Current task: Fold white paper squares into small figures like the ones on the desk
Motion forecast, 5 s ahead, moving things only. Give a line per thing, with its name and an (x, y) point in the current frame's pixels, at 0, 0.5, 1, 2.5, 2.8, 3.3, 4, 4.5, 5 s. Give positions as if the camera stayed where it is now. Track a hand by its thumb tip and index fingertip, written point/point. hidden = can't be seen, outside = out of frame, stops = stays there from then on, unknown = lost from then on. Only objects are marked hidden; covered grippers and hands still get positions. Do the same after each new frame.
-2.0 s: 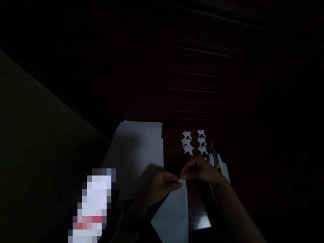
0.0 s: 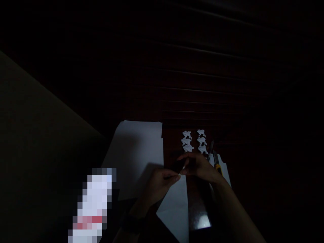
creased white paper square: (176, 208) (177, 209) (178, 207) (181, 192) (178, 189) (178, 187) (179, 179) (177, 178) (173, 175)
left hand: (180, 176)/(181, 180) (180, 177)/(181, 181) (179, 174)/(179, 178) (175, 171)/(175, 176) (173, 169)/(174, 172) (171, 167)/(172, 169) (168, 163)/(170, 173) (170, 166)/(167, 177) (168, 165)/(166, 173)
right hand: (182, 174)/(179, 161) (183, 170)/(178, 163) (178, 167)/(178, 153) (179, 163)/(184, 171) stops

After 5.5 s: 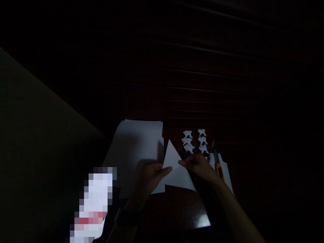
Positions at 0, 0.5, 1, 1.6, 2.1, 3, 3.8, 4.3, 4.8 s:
creased white paper square: (175, 171) (174, 169) (172, 168) (170, 167) (168, 166) (169, 151) (162, 154) (160, 153) (158, 153)
left hand: (171, 168)/(169, 174) (169, 166)/(169, 170) (168, 165)/(168, 166) (173, 167)/(170, 159) (170, 168)/(170, 164) (156, 156)/(165, 150) (168, 160)/(175, 152) (165, 159)/(172, 152) (168, 159)/(174, 153)
right hand: (181, 162)/(184, 169) (180, 163)/(183, 169) (180, 164)/(182, 170) (178, 165)/(183, 172) (179, 167)/(181, 173) (180, 158)/(180, 164) (174, 161)/(174, 168) (171, 166)/(173, 173) (170, 168)/(172, 174)

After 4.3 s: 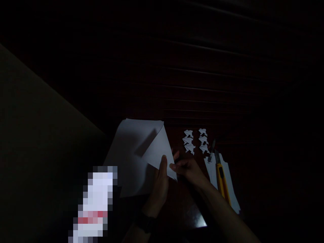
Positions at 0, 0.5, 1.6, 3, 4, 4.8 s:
creased white paper square: (161, 153) (159, 153) (155, 151) (149, 151) (145, 150) (175, 184)
left hand: (166, 158)/(172, 151) (168, 158)/(175, 152) (167, 157)/(172, 151) (160, 154)/(168, 148) (156, 152)/(163, 146) (182, 202)/(181, 196)
right hand: (172, 165)/(173, 172) (171, 168)/(173, 174) (169, 169)/(170, 179) (168, 173)/(170, 181) (173, 166)/(174, 182) (193, 178)/(196, 171)

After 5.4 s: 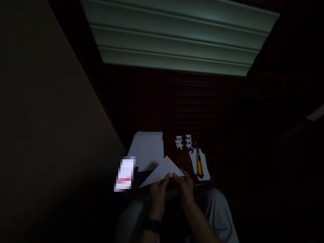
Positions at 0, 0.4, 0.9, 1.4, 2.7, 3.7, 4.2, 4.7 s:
creased white paper square: (164, 171) (161, 176) (163, 180) (175, 184) (192, 174) (185, 182) (174, 184) (191, 199)
left hand: (171, 175)/(170, 174) (171, 183)/(171, 186) (169, 187)/(169, 186) (183, 197)/(182, 188) (174, 202)/(176, 199) (183, 209)/(180, 194) (174, 207)/(174, 198) (176, 223)/(187, 201)
right hand: (176, 174)/(179, 169) (180, 185)/(185, 175) (196, 189)/(198, 178) (188, 188)/(186, 194) (205, 177)/(207, 185) (204, 187)/(206, 188) (221, 175)/(218, 179) (202, 177)/(193, 176)

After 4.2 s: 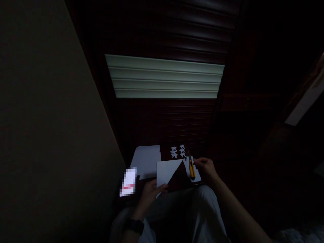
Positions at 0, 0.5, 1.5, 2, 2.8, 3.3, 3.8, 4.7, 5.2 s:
creased white paper square: (166, 172) (177, 180) (174, 179) (174, 178) (170, 175) (171, 176) (172, 181) (170, 182) (167, 168)
left hand: (166, 184)/(167, 182) (168, 195)/(174, 180) (170, 189)/(170, 184) (169, 188)/(169, 182) (162, 176)/(164, 175) (158, 174)/(160, 172) (156, 174)/(158, 175) (166, 175)/(167, 178) (157, 168)/(159, 168)
right hand: (193, 161)/(194, 166) (183, 166)/(179, 167) (180, 169)/(176, 169) (179, 175)/(178, 167) (178, 174)/(175, 168) (183, 174)/(179, 172) (189, 175)/(184, 173) (175, 176)/(174, 177) (183, 164)/(180, 164)

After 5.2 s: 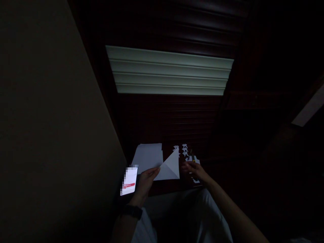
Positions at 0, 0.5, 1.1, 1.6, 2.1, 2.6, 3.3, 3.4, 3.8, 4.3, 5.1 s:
creased white paper square: (171, 169) (168, 162) (166, 151) (165, 151) (167, 153) (167, 152) (167, 153) (167, 152) (167, 151) (164, 148) (165, 150)
left hand: (160, 169)/(162, 169) (160, 165)/(162, 163) (164, 153)/(163, 149) (161, 150)/(163, 153) (164, 153)/(165, 156) (163, 151)/(165, 154) (163, 150)/(165, 152) (164, 150)/(165, 152) (159, 148)/(160, 145) unknown
right hand: (187, 165)/(184, 165) (176, 154)/(171, 156) (171, 147)/(172, 147) (171, 149)/(170, 148) (169, 150)/(170, 148) (170, 150)/(170, 150) (171, 151)/(170, 150) (171, 151)/(170, 150) (172, 150)/(171, 150) (169, 151)/(165, 147) (168, 151)/(167, 151)

